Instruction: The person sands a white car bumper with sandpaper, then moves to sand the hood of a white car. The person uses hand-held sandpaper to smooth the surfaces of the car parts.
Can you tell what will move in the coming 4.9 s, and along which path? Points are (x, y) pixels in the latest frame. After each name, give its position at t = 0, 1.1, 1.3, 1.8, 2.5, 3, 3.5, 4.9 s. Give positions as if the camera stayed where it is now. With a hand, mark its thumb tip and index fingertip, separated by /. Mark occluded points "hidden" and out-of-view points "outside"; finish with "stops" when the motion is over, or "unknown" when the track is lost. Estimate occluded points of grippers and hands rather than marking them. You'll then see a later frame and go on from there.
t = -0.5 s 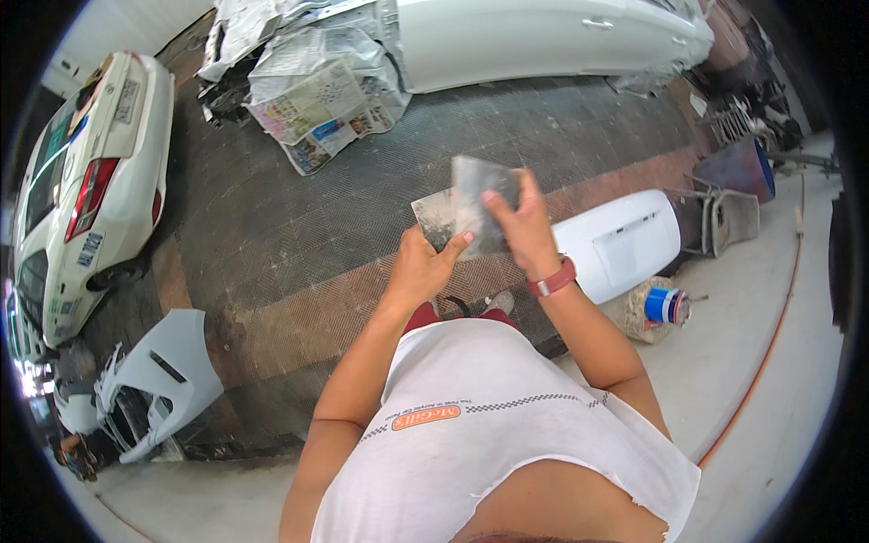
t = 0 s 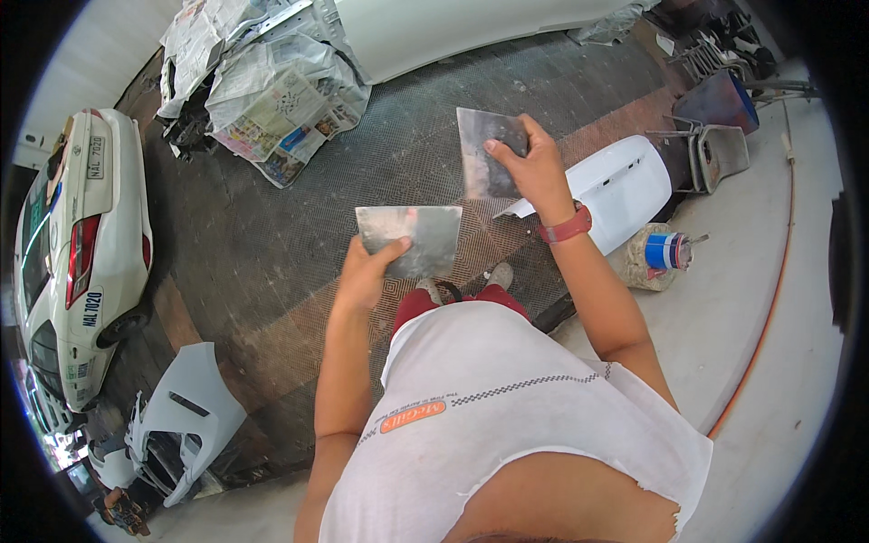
metal putty spreader: (411, 239) (485, 209) (528, 220) hidden hidden hidden hidden hidden
metal putty spreader: (492, 152) (505, 226) (551, 232) (628, 289) hidden hidden hidden hidden
left hand: (408, 239)/(406, 224) (487, 231)/(479, 211) (531, 248)/(522, 229) (487, 259)/(474, 249) (550, 261)/(540, 246) (507, 304)/(492, 290) (529, 285)/(514, 272) (560, 198)/(558, 175)
right hand: (479, 157)/(486, 143) (527, 227)/(515, 224) (570, 234)/(558, 228) (632, 293)/(633, 296) (648, 280)/(644, 282) (647, 294)/(640, 297) (646, 294)/(638, 296) (529, 269)/(491, 206)

